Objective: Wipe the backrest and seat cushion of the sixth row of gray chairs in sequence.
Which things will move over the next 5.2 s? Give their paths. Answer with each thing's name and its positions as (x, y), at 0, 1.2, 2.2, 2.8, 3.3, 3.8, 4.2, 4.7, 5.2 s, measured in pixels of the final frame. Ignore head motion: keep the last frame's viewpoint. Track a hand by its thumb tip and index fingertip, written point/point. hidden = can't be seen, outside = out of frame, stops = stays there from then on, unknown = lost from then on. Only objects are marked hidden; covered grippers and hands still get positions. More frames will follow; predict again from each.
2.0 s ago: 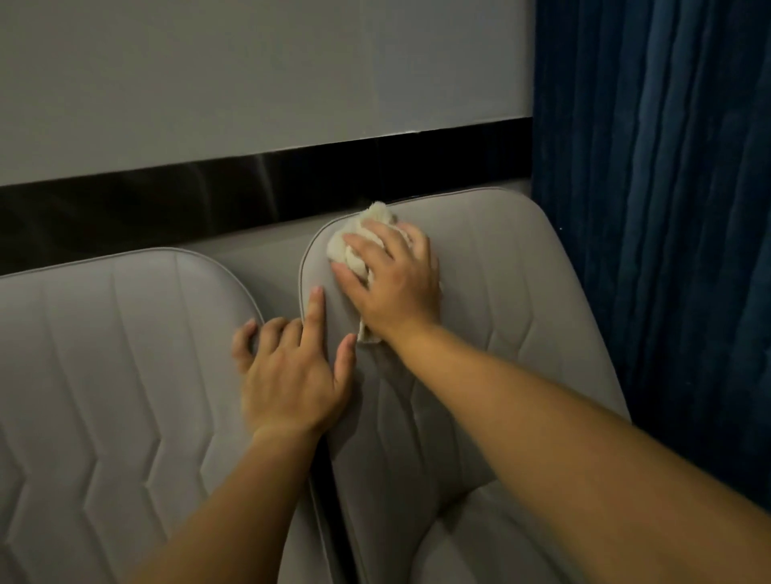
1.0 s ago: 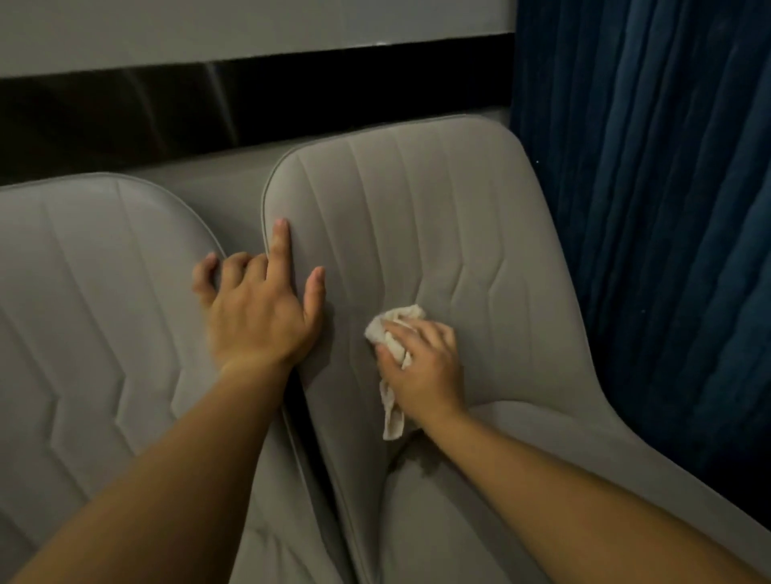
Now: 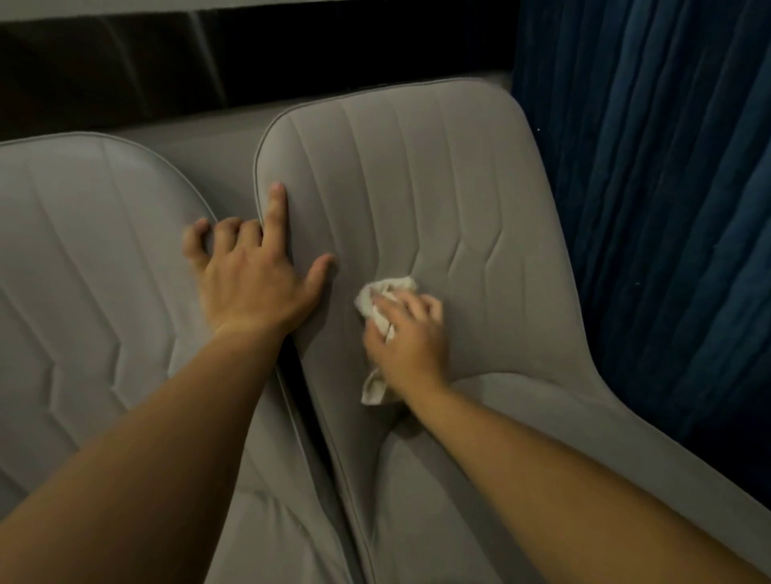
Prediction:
white cleaning cloth: (384, 311) (356, 365) (501, 409) (509, 405) (418, 438) (532, 411) (532, 407) (531, 408) (404, 516)
left hand: (327, 251)/(267, 183) (330, 254)/(268, 181) (329, 254)/(268, 183) (327, 254)/(269, 184) (333, 259)/(289, 191) (342, 280)/(290, 198) (366, 453)/(343, 388) (368, 537)/(332, 474) (374, 549)/(326, 477)
right hand: (371, 323)/(373, 297) (348, 381)/(348, 341) (469, 390)/(472, 376) (482, 378)/(494, 376) (393, 418)/(403, 406) (518, 384)/(529, 384) (518, 382)/(529, 379) (519, 381)/(531, 378) (389, 526)/(376, 498)

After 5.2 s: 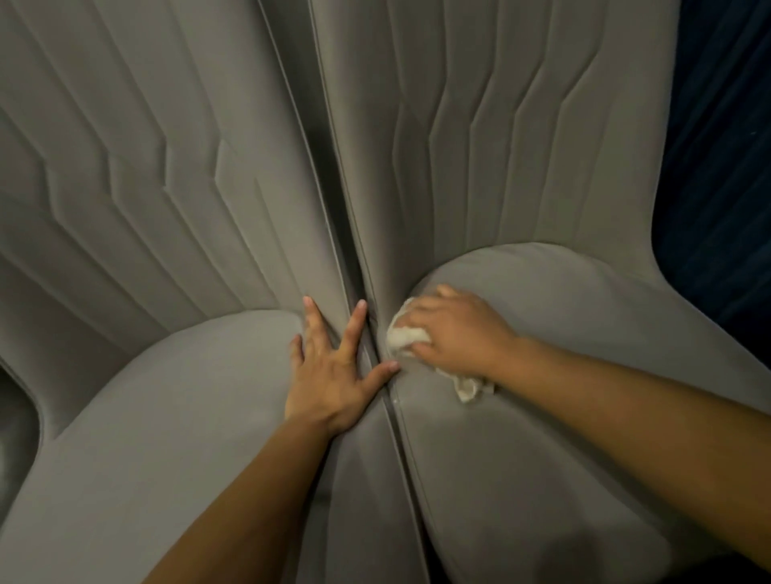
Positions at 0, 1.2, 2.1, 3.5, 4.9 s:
white cleaning cloth: (424, 346) (453, 375) (573, 398) (584, 309) (666, 443)
left hand: (396, 361)/(359, 301) (388, 362)/(357, 303) (409, 370)/(370, 320) (494, 392)/(469, 340) (479, 407)/(467, 347)
right hand: (410, 350)/(400, 330) (436, 385)/(430, 359) (558, 396)/(548, 364) (581, 314)/(568, 285) (652, 456)/(651, 408)

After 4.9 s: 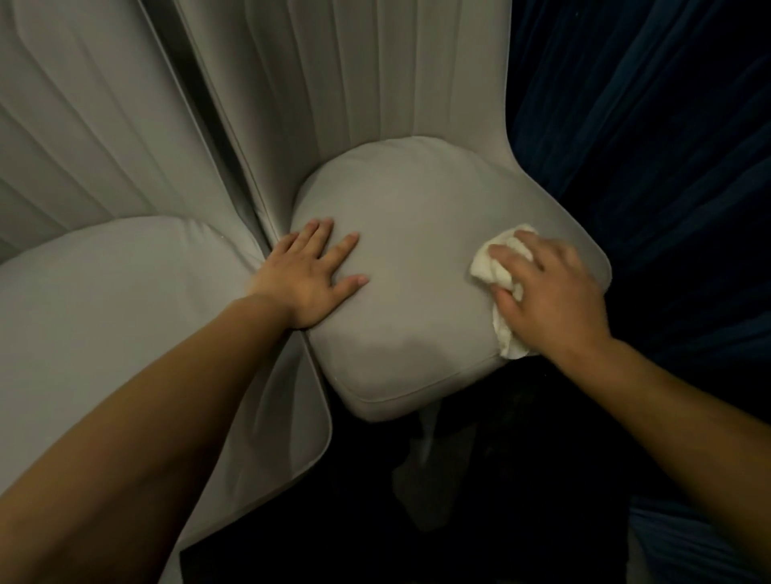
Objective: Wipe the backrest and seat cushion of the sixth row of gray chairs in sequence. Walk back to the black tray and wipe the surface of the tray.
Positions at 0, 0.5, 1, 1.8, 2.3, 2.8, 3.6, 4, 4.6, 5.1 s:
white cleaning cloth: (502, 275) (441, 315) (470, 274) (429, 183) (474, 256) outside hidden hidden hidden hidden
left hand: (365, 273)/(355, 228) (363, 274)/(355, 229) (366, 273)/(355, 228) (364, 271)/(354, 226) (342, 283)/(314, 263) unknown
right hand: (493, 287)/(493, 251) (444, 334)/(431, 301) (456, 295)/(453, 260) (417, 172)/(418, 152) (461, 245)/(457, 229) outside/(669, 0) unknown

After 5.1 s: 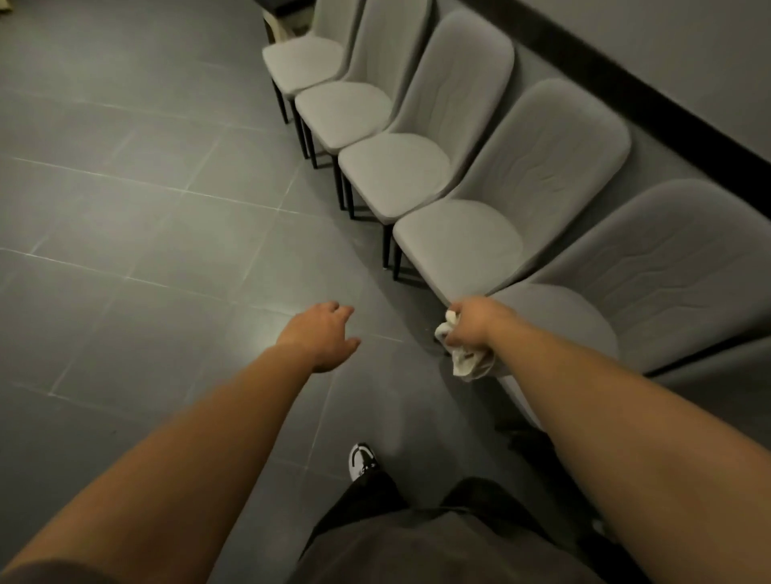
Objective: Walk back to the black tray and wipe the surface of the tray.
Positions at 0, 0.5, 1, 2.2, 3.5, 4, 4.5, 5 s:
white cleaning cloth: (464, 349) (410, 262) (355, 177) (248, 33) outside outside outside outside
left hand: (359, 335)/(348, 303) (308, 268)/(298, 245) (274, 194)/(259, 182) (177, 9)/(169, 5) outside outside outside outside
right hand: (447, 341)/(453, 329) (394, 259)/(401, 250) (338, 172)/(344, 169) (234, 26)/(241, 29) outside outside outside outside

